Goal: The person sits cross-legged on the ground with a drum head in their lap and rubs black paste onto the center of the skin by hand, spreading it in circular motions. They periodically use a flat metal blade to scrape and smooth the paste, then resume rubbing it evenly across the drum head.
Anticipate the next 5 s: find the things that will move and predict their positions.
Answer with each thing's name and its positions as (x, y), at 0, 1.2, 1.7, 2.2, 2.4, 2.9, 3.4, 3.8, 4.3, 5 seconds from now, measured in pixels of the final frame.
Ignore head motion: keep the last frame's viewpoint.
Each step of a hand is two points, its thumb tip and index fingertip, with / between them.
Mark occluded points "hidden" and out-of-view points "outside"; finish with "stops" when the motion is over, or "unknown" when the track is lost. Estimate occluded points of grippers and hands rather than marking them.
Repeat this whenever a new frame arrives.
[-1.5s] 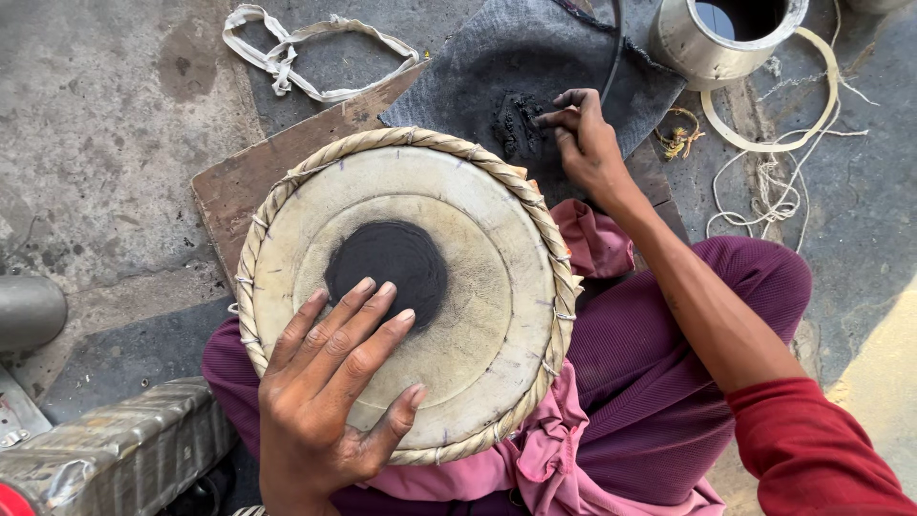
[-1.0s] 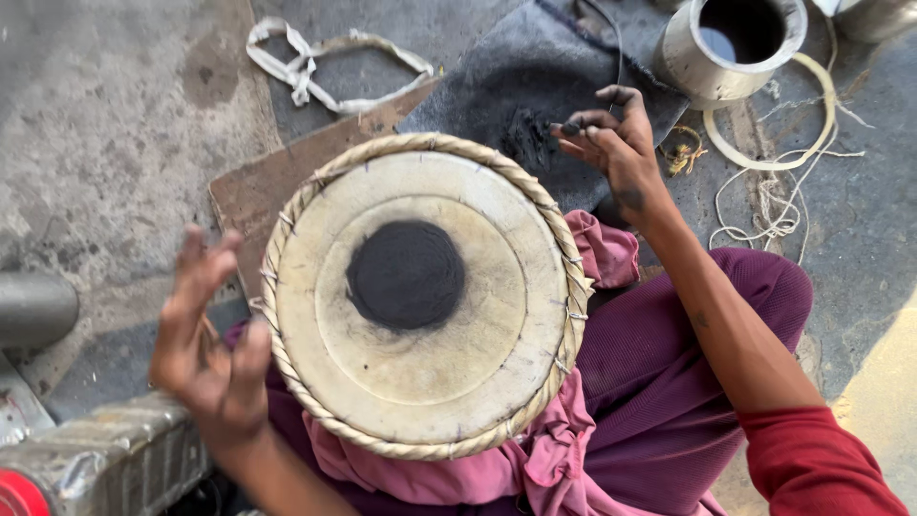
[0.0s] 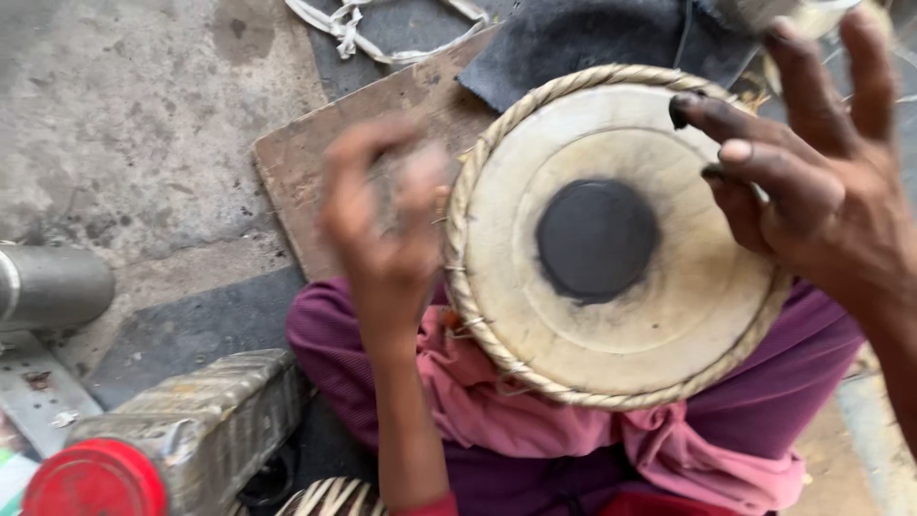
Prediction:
drum with cream skin and black center: (619, 236) (642, 232) (642, 234) (647, 238) (647, 240) (645, 240) (637, 236) stops
left hand: (425, 171)/(412, 129) (568, 133)/(559, 76) (574, 150)/(556, 81) (575, 150)/(558, 80) (573, 155)/(553, 86) (576, 161)/(556, 84) (582, 164)/(555, 84) (584, 167)/(558, 87) (585, 167)/(561, 85) (568, 161)/(557, 101)
right hand: (692, 168)/(688, 126) (651, 342)/(651, 261) (609, 368)/(602, 282) (663, 333)/(663, 230) (644, 353)/(658, 266) (614, 358)/(632, 266) (673, 277)/(667, 249) (689, 253)/(674, 236) (684, 277)/(682, 240) (632, 297)/(599, 264)

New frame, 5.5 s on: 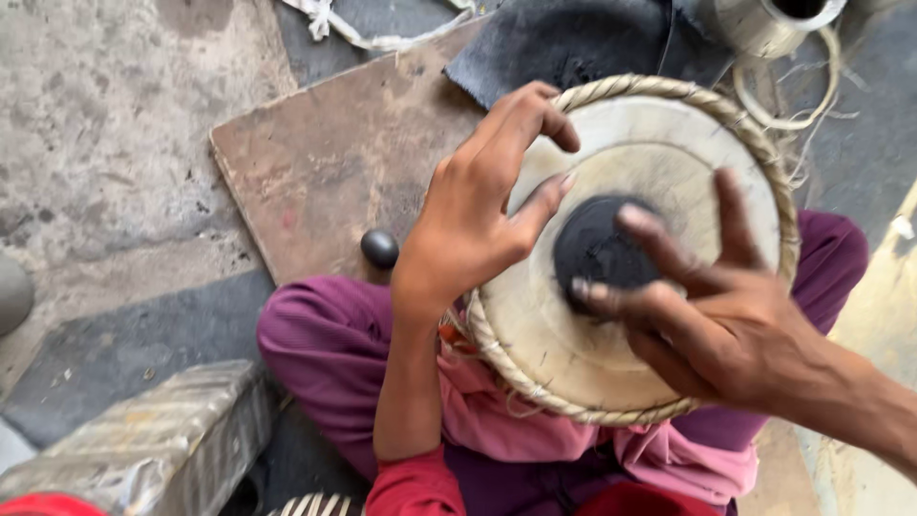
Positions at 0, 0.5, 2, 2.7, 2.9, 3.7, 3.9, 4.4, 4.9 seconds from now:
drum with cream skin and black center: (633, 248) (633, 248) (643, 245) (647, 244) (645, 240) (651, 242) (649, 241) (646, 242) (653, 244)
left hand: (567, 183)/(564, 139) (559, 187)/(556, 148) (561, 171)/(555, 124) (562, 167)/(553, 114) (562, 171)/(556, 114) (558, 178)/(554, 125) (566, 178)/(556, 129) (557, 180)/(546, 140) (556, 184)/(545, 138)
right hand: (646, 309)/(616, 297) (633, 298)/(610, 284) (633, 298)/(639, 278) (635, 298)/(633, 286) (641, 280)/(627, 257) (621, 292)/(608, 275) (663, 267)/(648, 249) (644, 264)/(633, 235) (600, 272)/(590, 249)

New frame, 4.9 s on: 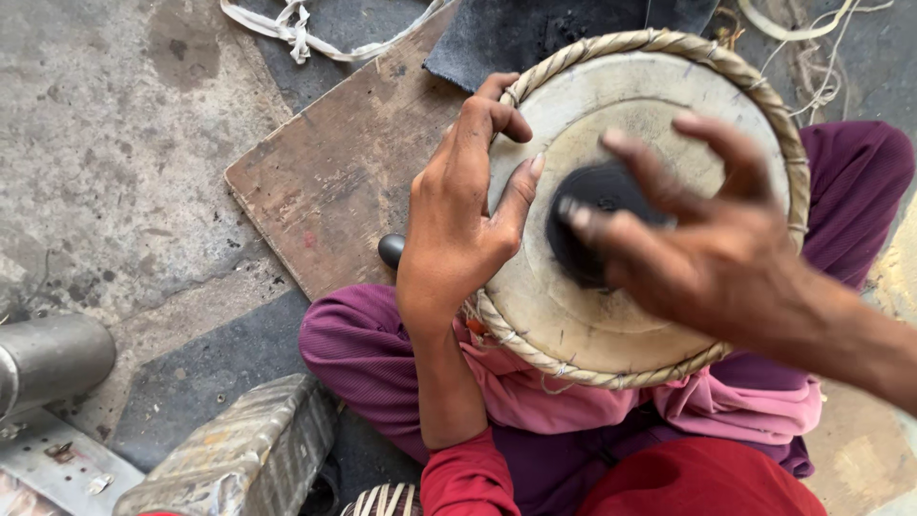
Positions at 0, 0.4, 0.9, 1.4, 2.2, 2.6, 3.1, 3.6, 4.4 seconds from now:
drum with cream skin and black center: (640, 208) (639, 209) (638, 211) (640, 210) (623, 197) stops
left hand: (532, 167)/(509, 124) (532, 168)/(516, 126) (530, 169)/(516, 128) (524, 177)/(504, 118) (528, 153)/(483, 83) (522, 162)/(494, 125) (519, 157)/(493, 119) (516, 156)/(489, 117) (511, 156)/(488, 124)
right hand: (596, 245)/(581, 224) (637, 283)/(608, 273) (662, 277)/(646, 266) (630, 242)/(612, 216) (678, 268)/(649, 240) (623, 270)/(594, 260) (641, 298)/(619, 282) (662, 303)/(657, 288) (611, 285)/(604, 269)

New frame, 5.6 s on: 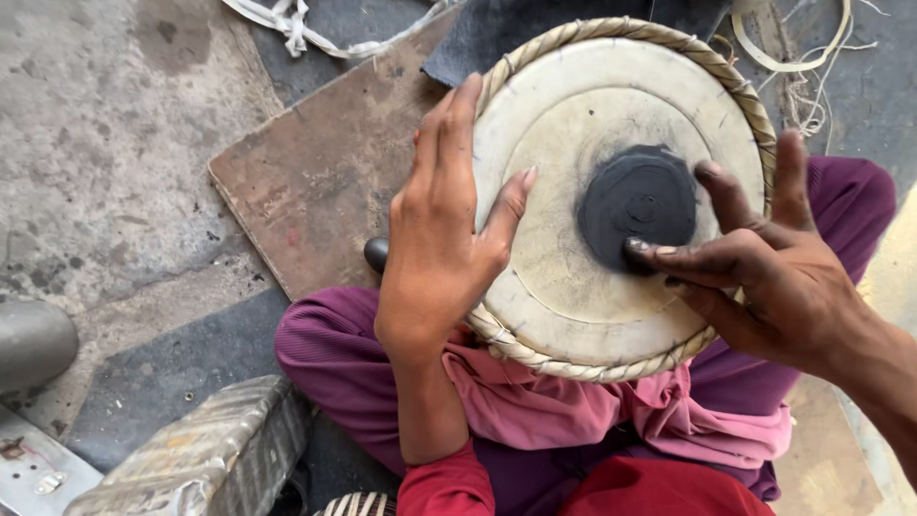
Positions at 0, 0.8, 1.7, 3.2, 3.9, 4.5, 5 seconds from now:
left hand: (519, 184)/(468, 90) (518, 180)/(466, 84) (523, 179)/(470, 92) (523, 180)/(470, 90) (520, 161)/(460, 100) (523, 162)/(457, 132) (524, 167)/(478, 136)
right hand: (681, 275)/(665, 247) (703, 283)/(697, 272) (679, 304)/(665, 288) (660, 266)/(662, 254) (669, 282)/(678, 270) (667, 291)/(670, 282) (719, 260)/(720, 246)

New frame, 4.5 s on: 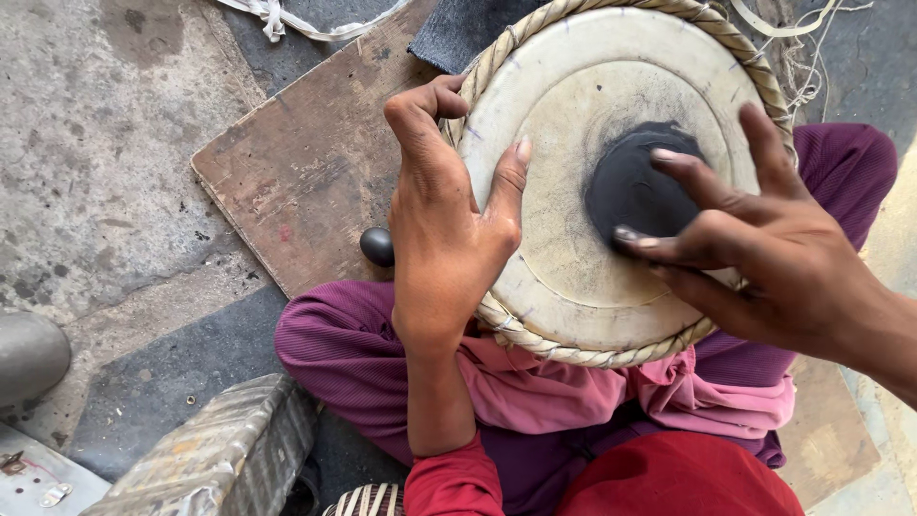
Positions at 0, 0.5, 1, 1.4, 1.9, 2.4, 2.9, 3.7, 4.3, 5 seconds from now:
left hand: (519, 141)/(450, 113) (521, 146)/(472, 115) (520, 146)/(477, 115) (524, 146)/(482, 119) (525, 156)/(489, 121) (518, 151)/(488, 132) (523, 150)/(489, 131) (517, 159)/(486, 139) (507, 166)/(465, 142) (506, 145)/(450, 65)
right hand: (670, 266)/(673, 258) (720, 233)/(722, 218) (682, 147)/(679, 105) (685, 254)/(673, 199) (697, 218)/(701, 192) (651, 228)/(640, 216) (689, 276)/(681, 258) (673, 263)/(660, 252) (711, 216)/(748, 167) (655, 248)/(640, 214)

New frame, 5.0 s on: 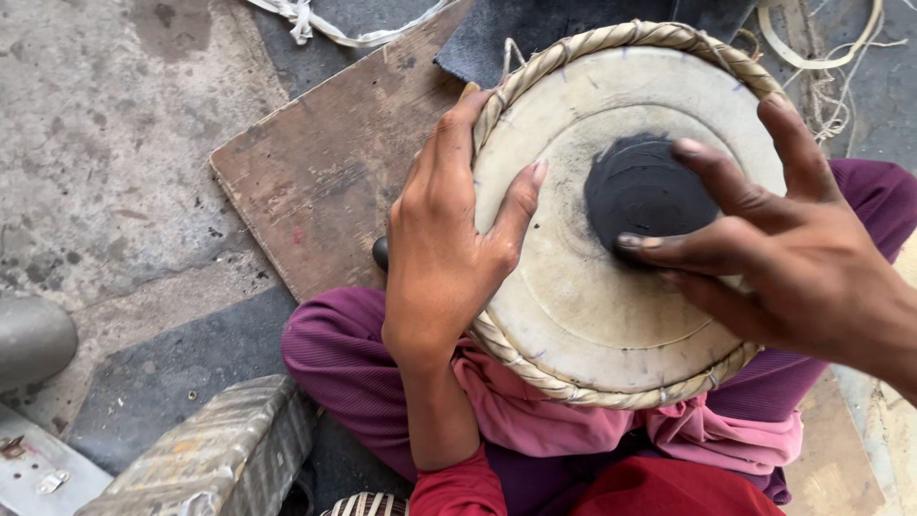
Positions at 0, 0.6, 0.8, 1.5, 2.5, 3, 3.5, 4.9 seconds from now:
left hand: (531, 168)/(479, 84) (529, 164)/(476, 91) (523, 166)/(475, 92) (526, 158)/(478, 87) (530, 168)/(480, 104) (531, 167)/(482, 101) (525, 164)/(479, 94) (526, 170)/(474, 90)
right hand: (674, 279)/(662, 245) (716, 287)/(712, 254) (686, 275)/(678, 262) (694, 285)/(669, 276) (688, 231)/(679, 204) (671, 275)/(649, 264) (708, 277)/(689, 267) (656, 241)/(622, 212)

